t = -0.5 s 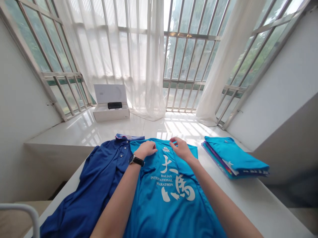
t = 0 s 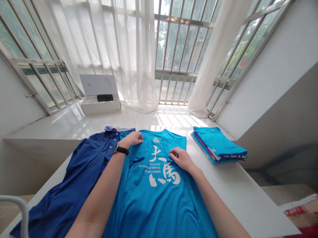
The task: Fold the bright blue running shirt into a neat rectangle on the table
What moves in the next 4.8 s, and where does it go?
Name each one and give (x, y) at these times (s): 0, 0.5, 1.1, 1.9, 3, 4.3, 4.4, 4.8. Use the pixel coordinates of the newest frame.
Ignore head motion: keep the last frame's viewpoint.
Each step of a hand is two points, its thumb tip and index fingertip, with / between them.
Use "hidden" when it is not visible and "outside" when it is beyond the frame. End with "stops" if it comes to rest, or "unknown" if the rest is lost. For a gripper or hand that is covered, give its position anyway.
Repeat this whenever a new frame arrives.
bright blue running shirt: (160, 184) (160, 180) (160, 178) stops
left hand: (141, 141)/(141, 141) (148, 144)/(142, 146) (142, 141)/(140, 145) (146, 148)/(140, 148) (146, 151)/(141, 151) (143, 149)/(140, 150) stops

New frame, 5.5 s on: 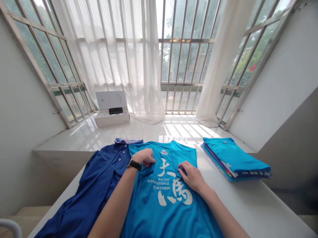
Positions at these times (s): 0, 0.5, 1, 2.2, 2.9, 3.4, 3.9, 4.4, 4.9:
bright blue running shirt: (169, 196) (169, 199) (172, 217) outside outside outside outside outside (170, 227)
left hand: (153, 164)/(150, 164) (155, 163)/(152, 164) (161, 182)/(160, 173) outside outside outside outside outside outside
right hand: (180, 168)/(178, 169) (180, 169)/(179, 170) (212, 190)/(205, 184) outside outside outside outside outside (137, 196)/(138, 186)

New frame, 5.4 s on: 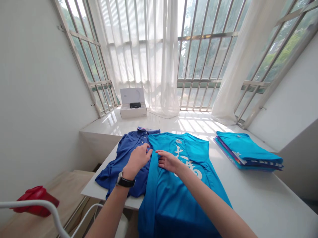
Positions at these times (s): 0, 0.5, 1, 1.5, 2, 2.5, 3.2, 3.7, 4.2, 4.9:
bright blue running shirt: (183, 184) (183, 177) (181, 171) stops
left hand: (152, 150)/(150, 148) (155, 135)/(151, 135) (157, 134)/(157, 135) (153, 136)/(154, 132) (153, 135)/(153, 130) (154, 137)/(153, 131) (155, 137)/(153, 130) (162, 154)/(162, 147) (169, 145)/(162, 148) (166, 143)/(164, 146)
right hand: (157, 153)/(156, 151) (159, 150)/(154, 151) (160, 148)/(154, 149) (160, 149)/(154, 150) (155, 154)/(152, 159) (155, 156)/(154, 152) (161, 151)/(162, 147) (170, 143)/(167, 143) (173, 140)/(170, 140) (173, 141)/(172, 141)

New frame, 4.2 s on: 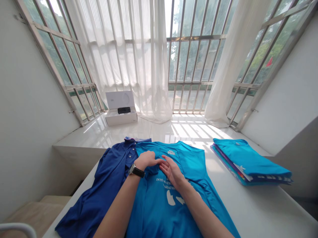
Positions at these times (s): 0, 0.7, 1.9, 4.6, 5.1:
bright blue running shirt: (175, 200) (176, 200) (177, 201) outside outside
left hand: (162, 160)/(154, 164) (157, 159)/(155, 162) (160, 163)/(160, 159) outside outside

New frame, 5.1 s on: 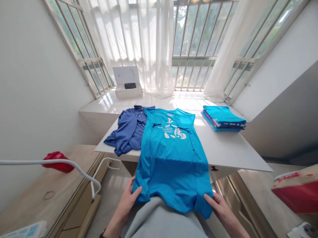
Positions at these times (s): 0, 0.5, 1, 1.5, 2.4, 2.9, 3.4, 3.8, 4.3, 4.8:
bright blue running shirt: (173, 151) (173, 154) (173, 154) (174, 153) (173, 151) (173, 156) (172, 152) (173, 138) (173, 134) (171, 133)
left hand: (142, 185)/(139, 175) (146, 187)/(141, 183) (129, 199)/(127, 206) (141, 175)/(138, 172) (145, 172)/(143, 165) (133, 191)/(131, 179) (131, 191)/(141, 178) (150, 127)/(150, 129) (148, 131)/(151, 128) (150, 130)/(151, 129)
right hand: (205, 193)/(200, 195) (211, 194)/(204, 189) (209, 195)/(202, 192) (207, 194)/(200, 192) (201, 194)/(196, 193) (219, 204)/(210, 198) unknown

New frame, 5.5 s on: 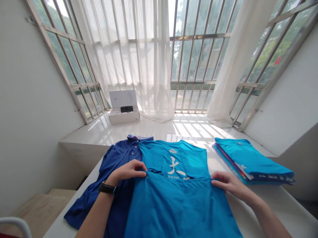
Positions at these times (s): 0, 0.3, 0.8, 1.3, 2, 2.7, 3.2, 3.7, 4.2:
bright blue running shirt: (177, 187) (177, 187) (177, 189) (175, 196) (173, 193) (175, 193) (174, 195) (175, 193) (177, 191)
left hand: (148, 176)/(147, 175) (145, 177)/(144, 174) (147, 176)/(145, 175) (148, 175)/(148, 174) (142, 183)/(145, 171) (144, 178)/(143, 176) (144, 184)/(144, 180) (146, 176)/(141, 175) (144, 174)/(146, 170)
right hand: (211, 181)/(211, 185) (209, 182)/(209, 182) (208, 181)/(208, 181) (154, 182)/(153, 169) (148, 172)/(148, 166) (152, 180)/(151, 173) (151, 177)/(150, 176) (152, 171)/(155, 176) (196, 162)/(196, 163)

